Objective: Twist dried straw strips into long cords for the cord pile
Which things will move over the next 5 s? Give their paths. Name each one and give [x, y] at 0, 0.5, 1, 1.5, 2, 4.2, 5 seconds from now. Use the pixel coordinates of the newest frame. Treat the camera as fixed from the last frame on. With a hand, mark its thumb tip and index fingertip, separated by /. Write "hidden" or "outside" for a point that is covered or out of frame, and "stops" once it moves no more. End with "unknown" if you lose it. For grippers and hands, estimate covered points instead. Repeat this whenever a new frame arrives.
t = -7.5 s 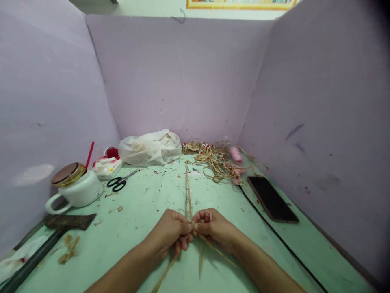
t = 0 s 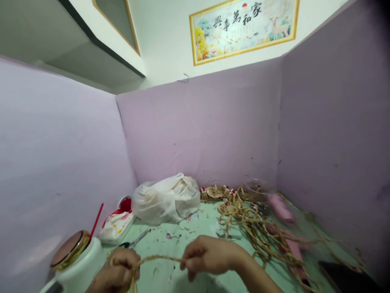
braided straw cord with loose ends: [152, 258] [195, 225] [201, 225] [189, 231] [193, 224] [206, 232] [207, 231]
left hand: [128, 272]/[132, 272] [195, 242]/[197, 238] [188, 236]/[189, 241] [181, 220]/[186, 224] [186, 225]/[192, 229] [207, 231]/[204, 227] [208, 229]/[206, 230]
right hand: [189, 267]/[184, 274] [197, 208]/[196, 229] [206, 211]/[207, 215] [186, 235]/[190, 236] [200, 232]/[203, 233] [218, 227]/[213, 225] [207, 231]/[207, 230]

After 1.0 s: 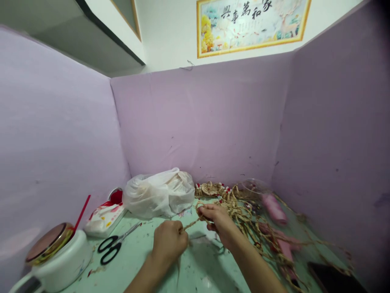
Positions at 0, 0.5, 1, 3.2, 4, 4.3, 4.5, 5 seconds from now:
braided straw cord with loose ends: [194, 222] [181, 228] [186, 221] [199, 229] stops
left hand: [180, 232]/[181, 238] [174, 216]/[178, 221] [178, 221]/[184, 226] [199, 228]/[196, 224] [200, 226]/[198, 227] [201, 228]/[198, 229] stops
right hand: [200, 209]/[200, 213] [178, 232]/[182, 233] [193, 229]/[196, 231] [211, 224]/[206, 222] [199, 228]/[199, 227] [207, 232]/[201, 231] [204, 227]/[203, 229] [206, 226]/[206, 227]

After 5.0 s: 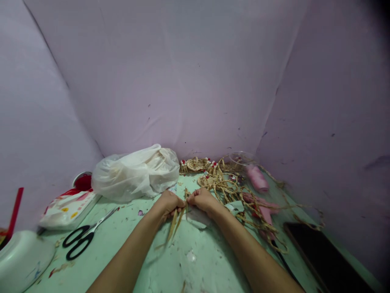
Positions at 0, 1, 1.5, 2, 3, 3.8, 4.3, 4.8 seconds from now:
left hand: [185, 204]/[182, 209] [181, 196]/[183, 198] [187, 204]/[187, 207] unknown
right hand: [190, 203]/[190, 204] [191, 203]/[191, 204] [193, 204]/[190, 205] [193, 206]/[192, 209] [191, 203]/[190, 205] [187, 202]/[188, 207] [195, 215]/[197, 206] [185, 200]/[185, 206]

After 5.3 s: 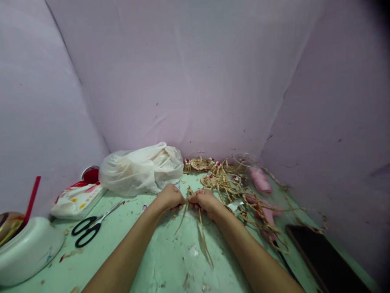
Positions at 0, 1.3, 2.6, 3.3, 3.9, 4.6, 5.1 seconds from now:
right hand: [190, 201]/[191, 204] [197, 210]/[193, 203] [196, 194]/[196, 195] [196, 206]/[194, 209] [190, 201]/[195, 207] [195, 206]/[195, 205] [194, 207]/[195, 204]

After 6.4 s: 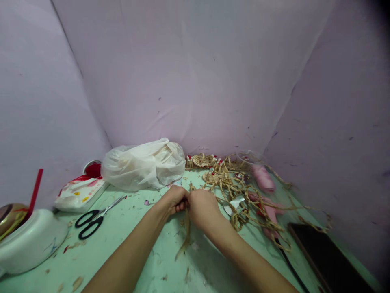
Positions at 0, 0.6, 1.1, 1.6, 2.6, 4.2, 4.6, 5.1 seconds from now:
braided straw cord with loose ends: [189, 200] [191, 200] [190, 201] [196, 198] [194, 201] stops

